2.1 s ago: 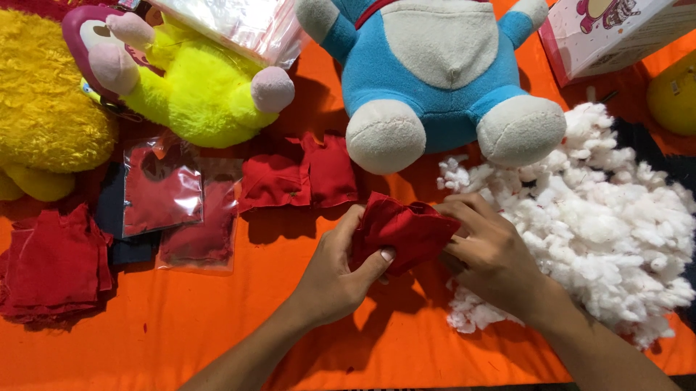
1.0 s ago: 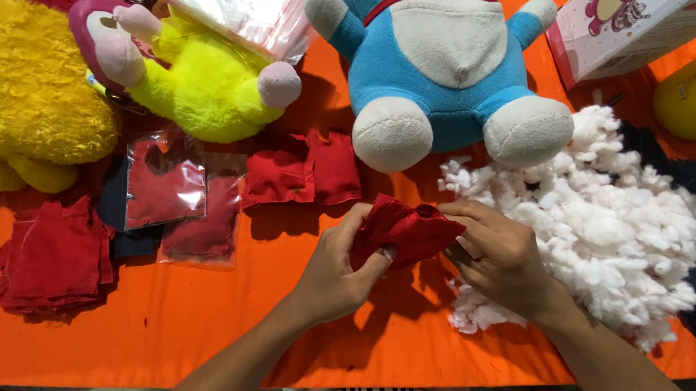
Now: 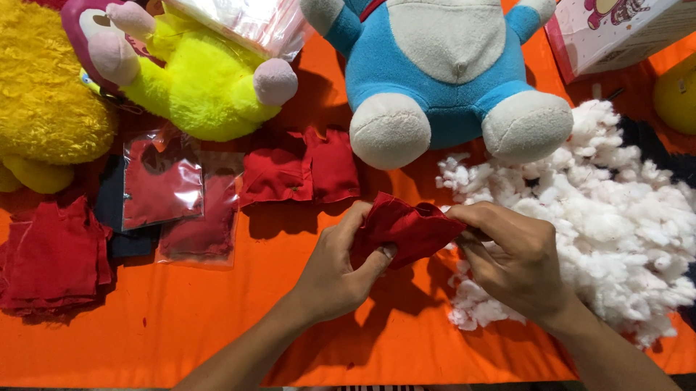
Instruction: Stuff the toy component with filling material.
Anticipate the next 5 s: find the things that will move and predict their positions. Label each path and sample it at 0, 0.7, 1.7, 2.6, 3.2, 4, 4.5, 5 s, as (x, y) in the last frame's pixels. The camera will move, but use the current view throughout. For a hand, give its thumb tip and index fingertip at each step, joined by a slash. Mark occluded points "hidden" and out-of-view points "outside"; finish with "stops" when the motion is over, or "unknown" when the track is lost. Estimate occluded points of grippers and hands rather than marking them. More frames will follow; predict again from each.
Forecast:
red fabric pouch: (405, 230) (407, 241) (405, 257) (398, 249) (394, 250) (403, 251) stops
tuft of white stuffing: hidden (447, 232) (437, 246) (437, 243) (432, 242) (431, 232) hidden hidden
left hand: (391, 246)/(390, 231) (402, 260)/(400, 229) (404, 264)/(405, 231) (408, 257)/(403, 233) (402, 260)/(403, 234) (413, 265)/(406, 231) (406, 268)/(410, 236) (404, 267)/(409, 238)
right hand: (454, 231)/(448, 212) (453, 243)/(463, 225) (439, 259)/(444, 244) (453, 249)/(443, 241) (430, 261)/(433, 243) (439, 256)/(429, 240) (440, 263)/(430, 249) (430, 271)/(426, 256)

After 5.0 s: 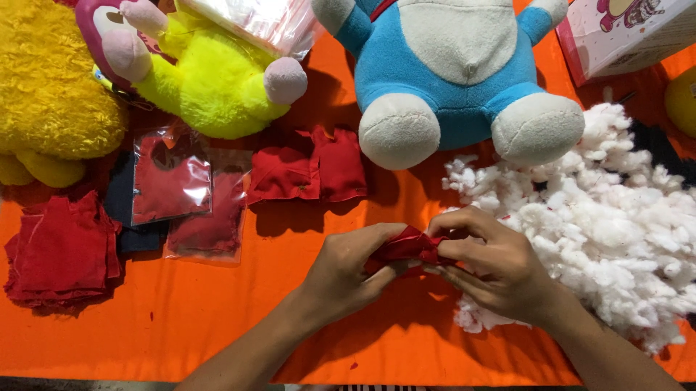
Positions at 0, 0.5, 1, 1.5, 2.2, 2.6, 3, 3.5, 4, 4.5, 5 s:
red fabric pouch: (410, 249) (414, 246) (415, 252) (418, 246) (419, 256) (420, 257) (421, 242) stops
left hand: (407, 263)/(413, 234) (410, 262)/(414, 232) (411, 265)/(417, 237) (414, 263)/(415, 236) (412, 269)/(420, 243) (412, 271)/(424, 246) (415, 257)/(421, 229) stops
right hand: (433, 267)/(430, 252) (441, 256)/(445, 240) (442, 269)/(432, 271) (438, 260)/(442, 242) (443, 271)/(442, 270) (444, 276)/(442, 277) (446, 264)/(445, 258) (431, 277)/(422, 271) (431, 274)/(418, 265) (428, 278)/(427, 266) (431, 276)/(430, 254)

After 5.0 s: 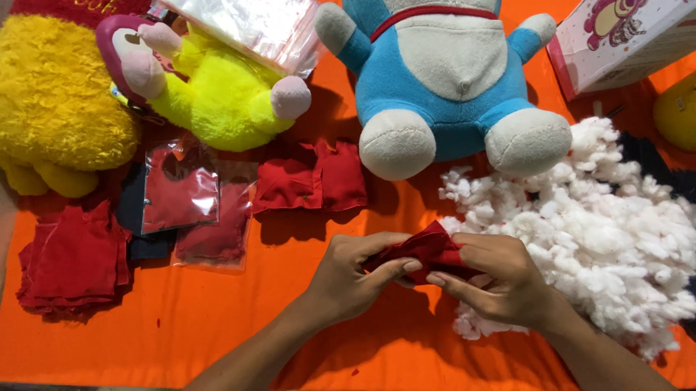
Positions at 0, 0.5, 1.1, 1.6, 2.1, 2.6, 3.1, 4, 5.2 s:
red fabric pouch: (420, 253) (420, 255) (417, 254) (415, 263) (414, 262) (416, 260) (417, 255) (419, 251) (410, 240)
left hand: (416, 263)/(421, 239) (416, 263)/(420, 239) (411, 260)/(416, 239) (415, 268)/(420, 246) (416, 265)/(421, 246) (417, 265)/(421, 246) (414, 256)/(418, 235) (418, 265)/(420, 232) (404, 252)/(405, 233)
right hand: (428, 281)/(427, 260) (429, 284)/(438, 265) (420, 288)/(433, 259) (424, 282)/(429, 276) (433, 276)/(432, 273) (434, 278)/(432, 277) (424, 287)/(417, 279) (433, 271)/(422, 254) (437, 250)/(427, 234)

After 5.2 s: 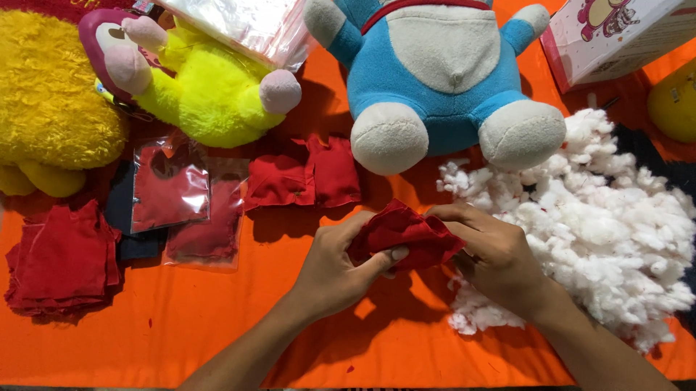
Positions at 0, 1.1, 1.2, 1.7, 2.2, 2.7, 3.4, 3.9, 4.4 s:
right hand: (432, 246)/(422, 230) (426, 262)/(416, 235) (426, 259)/(419, 236) (436, 251)/(424, 223) (433, 256)/(423, 235) (431, 272)/(416, 245) (424, 255)/(433, 257) (437, 235)/(427, 209) (453, 231)/(459, 215)

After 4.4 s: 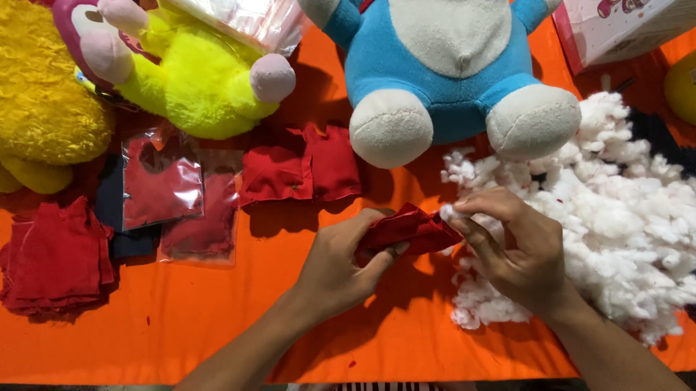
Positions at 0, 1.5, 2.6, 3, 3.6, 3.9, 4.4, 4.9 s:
red fabric pouch: (408, 231) (404, 232) (413, 239) (412, 241) (421, 255) (416, 247) (414, 248) (413, 251)
left hand: (399, 246)/(398, 226) (401, 246)/(402, 221) (411, 258)/(412, 228) (407, 255)/(420, 227) (406, 268)/(423, 238) (408, 260)/(418, 234) (402, 258)/(414, 230) (401, 267)/(420, 235)
right hand: (455, 224)/(462, 208) (446, 234)/(450, 218) (437, 253)/(436, 238) (432, 259)/(416, 242) (436, 273)/(412, 265) (433, 268)/(430, 249) (426, 269)/(447, 252) (428, 252)/(430, 253)

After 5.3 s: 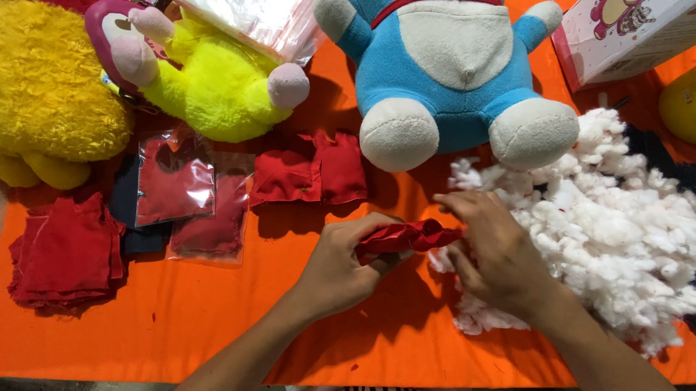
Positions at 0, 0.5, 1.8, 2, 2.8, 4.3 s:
right hand: (446, 245)/(440, 199) (443, 241)/(432, 221) (466, 229)/(448, 220) (439, 246)/(442, 217) (448, 239)/(439, 217) (447, 245)/(439, 225)

